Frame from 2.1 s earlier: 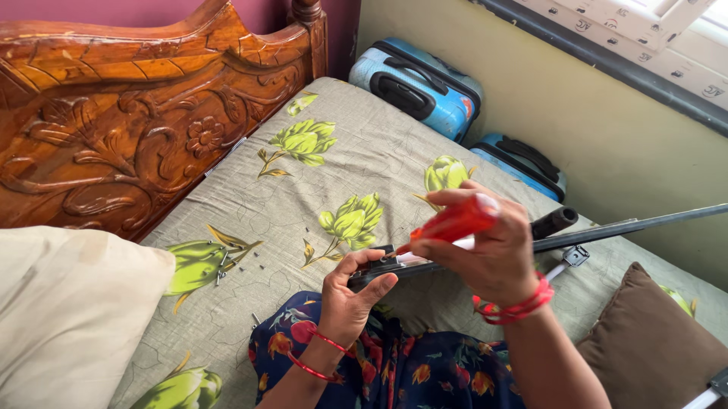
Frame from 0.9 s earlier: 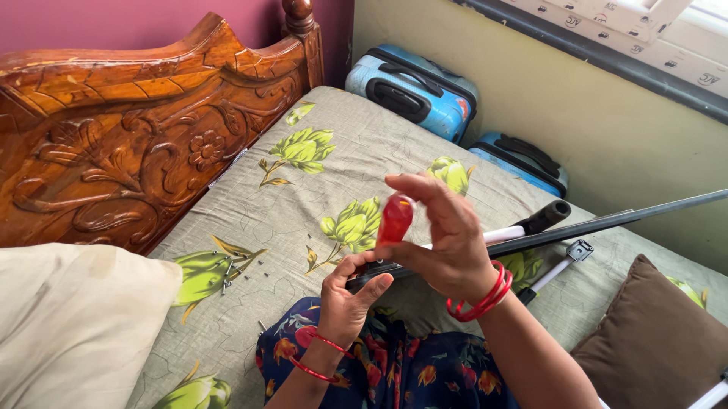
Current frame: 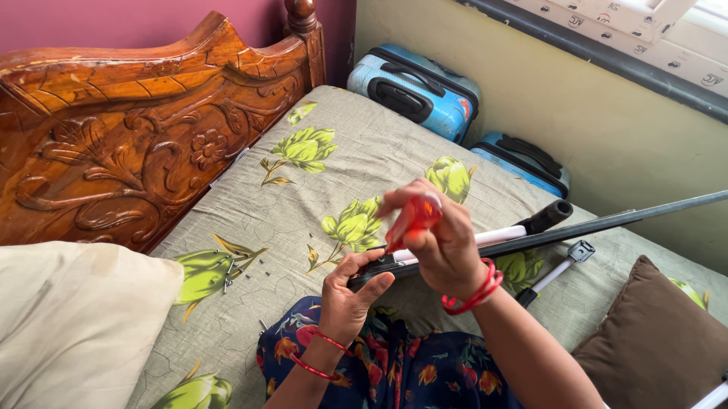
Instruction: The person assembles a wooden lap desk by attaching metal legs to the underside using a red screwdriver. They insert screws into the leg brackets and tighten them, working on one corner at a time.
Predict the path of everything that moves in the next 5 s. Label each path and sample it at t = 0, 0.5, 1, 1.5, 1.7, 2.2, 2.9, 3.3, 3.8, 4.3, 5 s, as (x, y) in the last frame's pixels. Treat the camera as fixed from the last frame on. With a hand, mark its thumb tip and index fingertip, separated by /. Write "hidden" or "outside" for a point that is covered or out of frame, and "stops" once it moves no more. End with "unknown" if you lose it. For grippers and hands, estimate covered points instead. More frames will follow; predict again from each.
red screwdriver: (409, 222) (418, 229) (402, 223) (397, 232) (407, 219) (409, 217) (405, 227) (402, 241) (412, 228) (406, 225) (412, 244)
wooden lap desk with attached leg: (540, 239) (589, 222) (587, 217) (562, 223) (562, 220) (567, 216) (578, 219) (576, 222) (590, 218) (576, 224) (577, 222)
left hand: (392, 277)/(385, 253) (390, 278)/(383, 254) (387, 271)/(378, 249) (383, 265)/(366, 235) (381, 261)/(352, 227) (379, 261)/(350, 226) (382, 269)/(335, 227) (384, 273)/(339, 231) (384, 272)/(349, 231) (383, 273)/(354, 234) (381, 272)/(355, 236)
right hand: (395, 234)/(384, 203) (427, 245)/(415, 193) (406, 244)/(396, 201) (403, 243)/(398, 205) (406, 229)/(391, 188) (416, 230)/(393, 198) (424, 230)/(395, 206) (413, 246)/(386, 228) (434, 235)/(406, 213) (423, 232)/(398, 202) (431, 256)/(403, 238)

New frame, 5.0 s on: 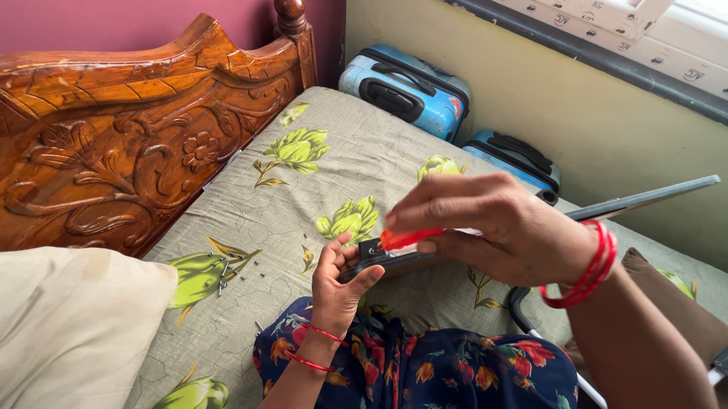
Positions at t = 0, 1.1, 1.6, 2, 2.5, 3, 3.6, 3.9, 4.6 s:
red screwdriver: (407, 237) (395, 210) (413, 216) (412, 254) (362, 266) (366, 262) (392, 225) (380, 198) (387, 190)
wooden lap desk with attached leg: (574, 216) (540, 230) (554, 226) (575, 217) (543, 225) (531, 227) (560, 215) (536, 226) (534, 224)
right hand: (426, 249)/(398, 231) (375, 211)/(370, 179) (389, 232)/(417, 204) (428, 278)/(393, 249) (395, 271)/(363, 257) (392, 297)/(344, 281) (404, 234)/(369, 216) (354, 218)/(387, 188) (363, 193)/(400, 178)

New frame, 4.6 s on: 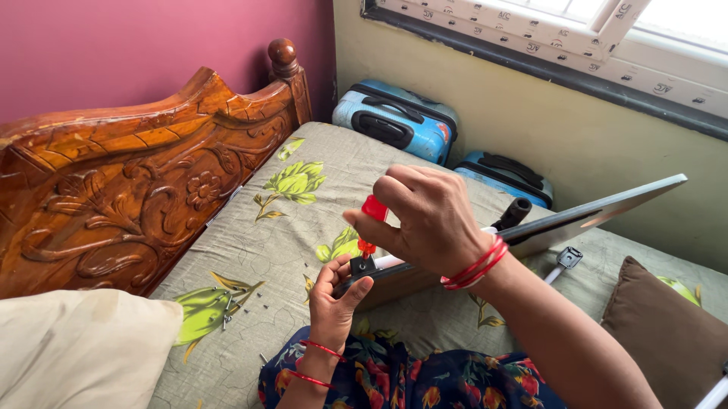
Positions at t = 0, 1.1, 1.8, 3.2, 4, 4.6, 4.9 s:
red screwdriver: (372, 216) (363, 244) (374, 243) (351, 237) (363, 216) (379, 257) (348, 242)
wooden lap desk with attached leg: (521, 239) (531, 232) (529, 236) (498, 247) (502, 246) (514, 243) (509, 238)
right hand: (350, 220)/(383, 204) (359, 245)/(334, 235) (358, 233)/(346, 220) (311, 231)/(320, 237) (318, 225)/(328, 221) (385, 294)/(371, 274) (327, 280)/(347, 271)

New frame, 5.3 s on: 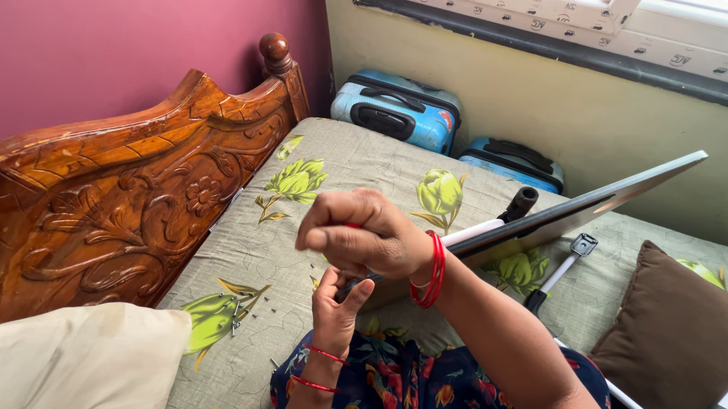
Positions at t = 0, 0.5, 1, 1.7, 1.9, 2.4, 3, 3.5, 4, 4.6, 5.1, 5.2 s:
red screwdriver: (353, 227) (358, 227) (371, 250) (381, 231) (369, 244) (344, 232) (359, 225) (343, 227) (335, 217) (352, 196) (351, 226) (331, 232)
wooden lap desk with attached leg: (512, 239) (511, 238) (553, 224) (576, 220) (550, 221) (518, 231) (512, 239) (511, 244) (510, 236) (502, 238) (507, 241) (512, 235)
left hand: (370, 283)/(361, 268) (371, 286)/(359, 259) (369, 282)/(356, 258) (377, 293)/(361, 263) (370, 285)/(356, 258) (364, 278)/(352, 255) (368, 282)/(357, 261) (369, 277)/(356, 255) (371, 282)/(360, 259) (362, 268)/(351, 247) (367, 280)/(358, 262) (367, 277)/(360, 267)
right hand: (317, 237)/(308, 248) (351, 163)/(324, 177) (397, 256)/(393, 243) (396, 224)/(375, 212) (384, 259)/(362, 235) (328, 258)/(364, 227) (324, 257)/(322, 252) (306, 259)/(299, 234) (309, 253)/(291, 236) (307, 185)/(317, 174) (350, 275)/(349, 259) (312, 279)/(313, 274)

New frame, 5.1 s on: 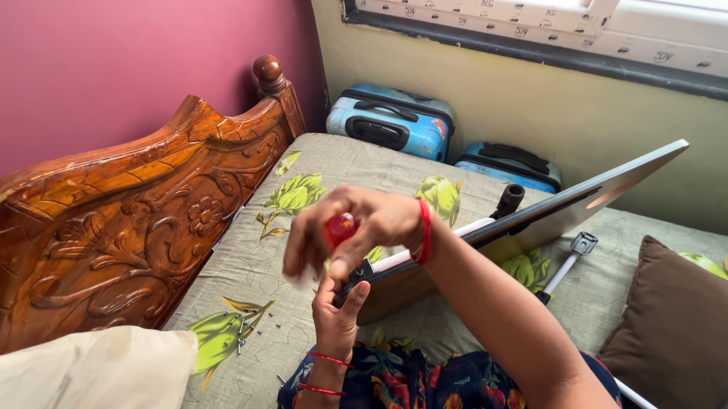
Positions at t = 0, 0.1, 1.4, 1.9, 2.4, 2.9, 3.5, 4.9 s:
red screwdriver: (340, 231) (323, 238) (343, 218) (331, 207) (364, 222) (330, 221) (330, 212) (350, 214)
left hand: (365, 285)/(356, 268) (365, 282)/(358, 273) (361, 272)/(350, 254) (372, 282)/(341, 253) (367, 273)/(355, 255) (364, 268)/(352, 255) (358, 262)/(335, 242) (368, 274)/(331, 251)
right hand: (341, 277)/(341, 263) (306, 284)/(308, 279) (334, 200)/(316, 178) (302, 208)/(323, 189) (335, 250)/(354, 233) (292, 246)/(294, 235) (321, 204)/(302, 201) (346, 217)/(334, 200)

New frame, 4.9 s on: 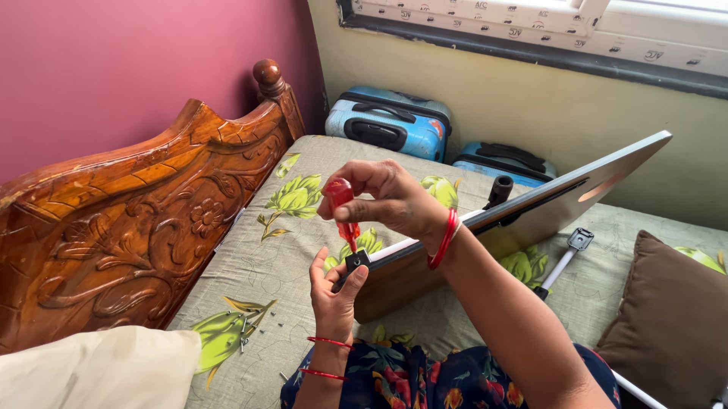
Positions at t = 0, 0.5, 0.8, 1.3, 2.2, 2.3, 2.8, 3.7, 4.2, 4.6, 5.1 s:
red screwdriver: (344, 211) (337, 190) (347, 199) (354, 210) (359, 210) (362, 211) (367, 211) (324, 232) (323, 223) (324, 229) (327, 230)
wooden lap desk with attached leg: (496, 231) (501, 228) (494, 227) (499, 228) (505, 229) (505, 228) (523, 228) (502, 225) (498, 228) (497, 233) (496, 234)
left hand: (363, 271)/(328, 249) (369, 275)/(326, 252) (363, 270)/(325, 249) (360, 273)/(327, 252) (366, 274)/(328, 252) (365, 274)/(326, 252) (374, 288)/(335, 258) (365, 278)/(327, 252) stops
right hand: (339, 214)/(328, 198) (305, 189)/(344, 183) (325, 203)/(345, 186) (336, 220)/(345, 201) (353, 188)/(323, 163) (372, 189)/(331, 169) (356, 187)/(348, 183) (328, 252)/(315, 216) (317, 244)/(322, 212) (310, 244)/(331, 224) (311, 239)/(336, 227)

